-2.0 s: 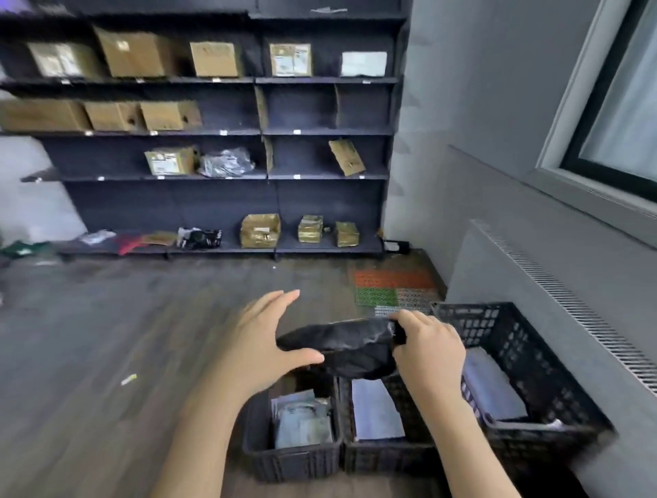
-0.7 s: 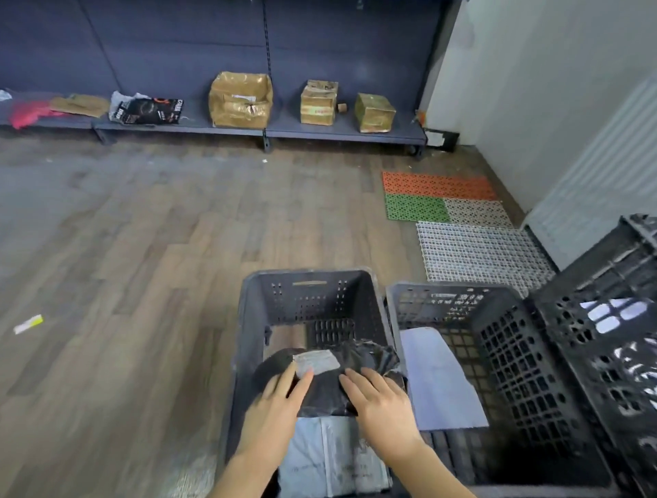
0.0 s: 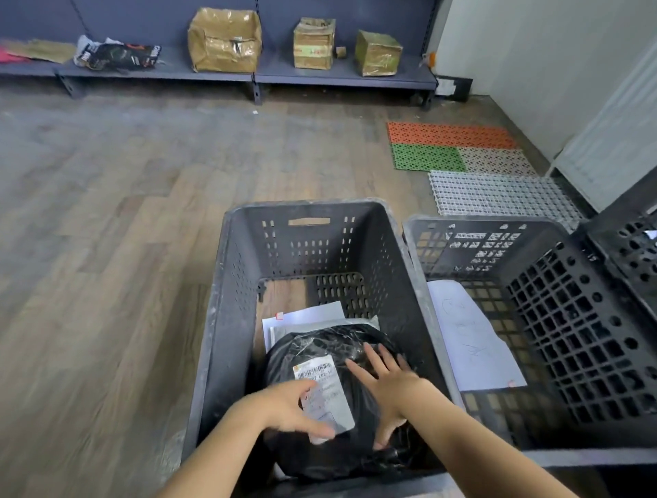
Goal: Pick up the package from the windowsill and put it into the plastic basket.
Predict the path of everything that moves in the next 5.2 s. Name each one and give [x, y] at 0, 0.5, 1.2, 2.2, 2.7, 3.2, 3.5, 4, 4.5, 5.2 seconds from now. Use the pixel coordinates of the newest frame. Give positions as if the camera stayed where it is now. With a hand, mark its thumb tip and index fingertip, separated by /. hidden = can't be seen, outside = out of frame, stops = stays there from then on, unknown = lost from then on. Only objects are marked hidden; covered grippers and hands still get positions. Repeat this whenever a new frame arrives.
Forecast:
left hand: [332, 440]/[317, 376] [304, 442]/[314, 358] [301, 431]/[316, 361] unknown
right hand: [381, 442]/[346, 354] [369, 440]/[347, 359] [372, 419]/[346, 355] unknown

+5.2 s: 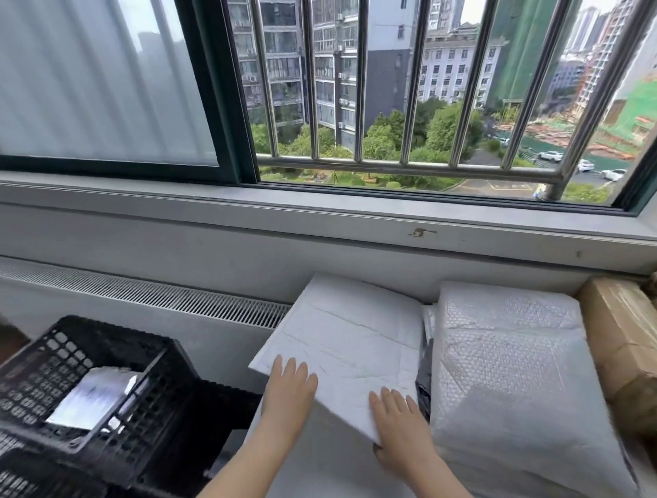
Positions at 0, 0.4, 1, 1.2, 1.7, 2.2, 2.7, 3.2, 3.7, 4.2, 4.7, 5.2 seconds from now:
large white padded envelope: [347, 349] [316, 336] [293, 296] [311, 301] [275, 279] [258, 293] [255, 269] [254, 269] [97, 346] [68, 369] [153, 383] [205, 416]
left hand: [295, 391]/[310, 364] [240, 362]/[234, 322] [234, 314]/[203, 297] [255, 306]/[236, 298] [181, 240]/[185, 260] [157, 242]/[157, 259] [144, 228]/[142, 250] [186, 303]/[127, 264] outside outside [102, 392]/[102, 400] [176, 446]/[166, 454]
right hand: [381, 497]/[380, 431] [360, 406]/[342, 378] [363, 274]/[367, 283] [375, 221]/[379, 234] [350, 263]/[396, 215] [337, 392]/[350, 318] [391, 336]/[377, 280] [370, 323]/[364, 286] [232, 428]/[216, 366] [137, 417]/[162, 389] [198, 407]/[195, 415] [239, 478]/[242, 450]

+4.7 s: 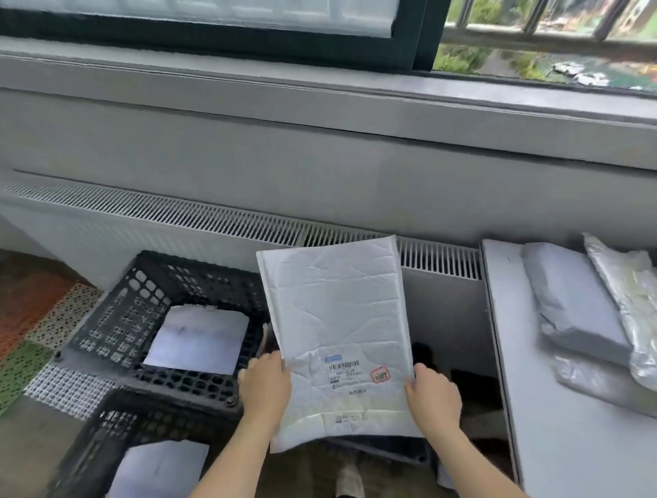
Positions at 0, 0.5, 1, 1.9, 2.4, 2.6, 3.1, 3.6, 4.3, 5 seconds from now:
large white padded envelope: [339, 344] [338, 361] [341, 394] [342, 401] [343, 402] [342, 403] [340, 394] stops
left hand: [284, 357]/[284, 365] [321, 392]/[316, 402] [348, 414]/[337, 420] [310, 415]/[330, 382] [307, 408]/[327, 379] [301, 408]/[320, 378] [314, 376]/[322, 357] [302, 305]/[311, 277] [503, 333]/[510, 302] outside/[643, 351]
right hand: [413, 374]/[413, 383] [399, 422]/[395, 396] [374, 369]/[374, 356] [355, 433]/[352, 393] [374, 423]/[371, 383] [373, 438]/[370, 396] [368, 404]/[359, 372] [363, 314]/[350, 264] outside outside

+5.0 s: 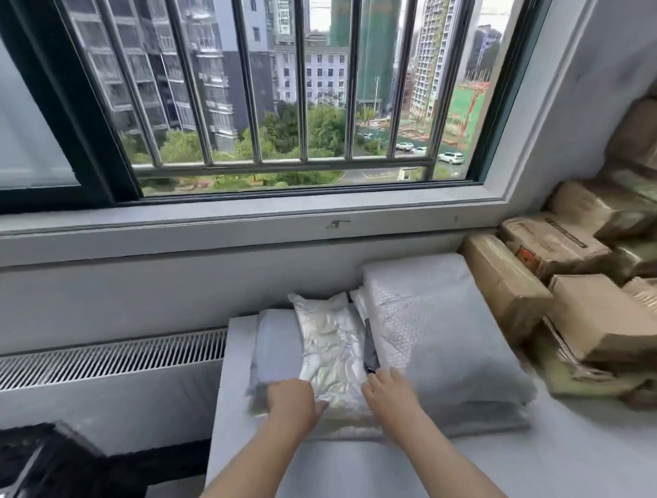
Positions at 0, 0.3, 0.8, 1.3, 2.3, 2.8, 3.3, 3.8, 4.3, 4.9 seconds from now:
small glossy white package: [331, 354] [335, 350] [316, 320] [261, 280] [287, 337] [299, 276] [298, 305] [287, 286] [198, 338] [67, 438]
left hand: [326, 394]/[300, 386] [333, 377]/[296, 372] [294, 332]/[291, 336] [196, 304]/[211, 301] [164, 329]/[183, 329] [221, 350]/[193, 327] [235, 381]/[251, 330] [204, 333]/[233, 306] [80, 411]/[111, 370] outside
right hand: [381, 400]/[366, 376] [374, 408]/[372, 385] [381, 362]/[368, 343] [334, 333]/[325, 264] [312, 323]/[310, 302] [309, 339]/[306, 318] [296, 330]/[291, 330] [317, 296]/[332, 296] [273, 322]/[284, 315] [124, 422]/[140, 418]

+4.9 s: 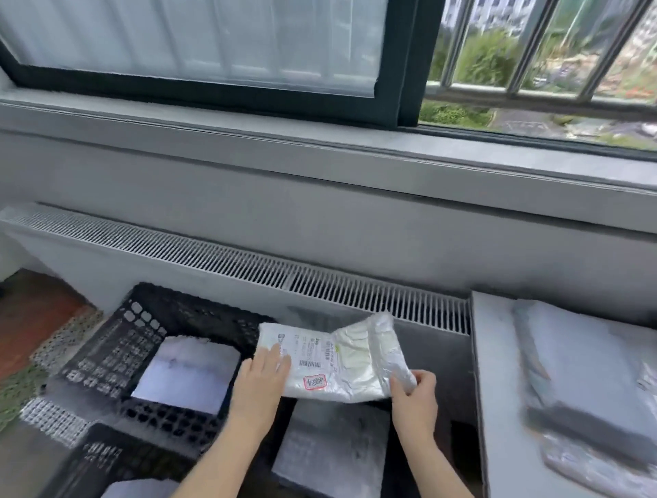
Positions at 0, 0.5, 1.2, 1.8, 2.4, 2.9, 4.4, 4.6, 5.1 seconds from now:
small glossy white package: [335, 361] [330, 395] [329, 414] [326, 418] [326, 418] [324, 419] hidden hidden hidden
left hand: [252, 428]/[276, 377] [268, 433]/[288, 402] [300, 416]/[300, 416] [307, 422]/[319, 407] [302, 423]/[315, 409] [295, 429]/[309, 410] [569, 412]/[566, 354] [579, 424]/[564, 356] [643, 394]/[553, 341]
right hand: [395, 375]/[408, 376] [377, 420]/[381, 425] [351, 450]/[364, 432] [345, 443]/[349, 414] [345, 445]/[349, 417] [345, 445]/[350, 421] outside outside outside

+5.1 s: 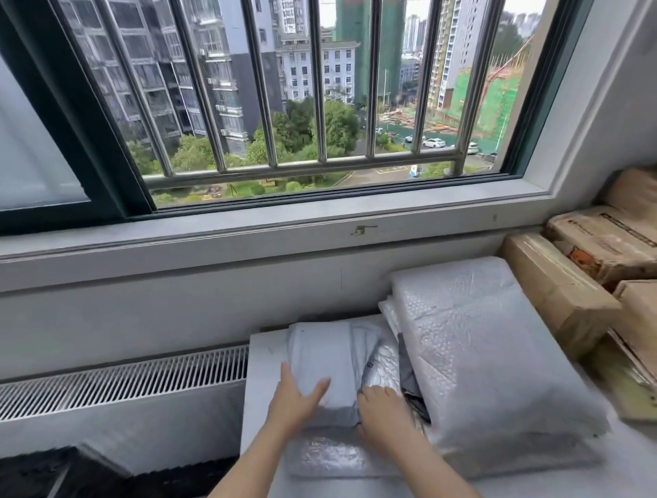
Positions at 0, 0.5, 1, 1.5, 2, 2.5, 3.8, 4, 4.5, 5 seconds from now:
gray plastic mailer package: [326, 372] [316, 349] [268, 323] [259, 326] [273, 350] [282, 365] [161, 351] [102, 385] outside outside
left hand: [329, 378]/[283, 359] [317, 377]/[295, 370] [238, 357]/[245, 344] [225, 361]/[237, 358] [236, 469]/[237, 359] [228, 409]/[230, 372] [76, 363]/[104, 346] [1, 433]/[43, 407] outside outside
right hand: [365, 468]/[371, 431] [377, 465]/[369, 407] [343, 365]/[355, 297] [323, 357]/[306, 332] [360, 344]/[319, 330] [352, 350]/[323, 313] [236, 350]/[235, 324] [191, 414]/[165, 356] outside/[121, 472] outside

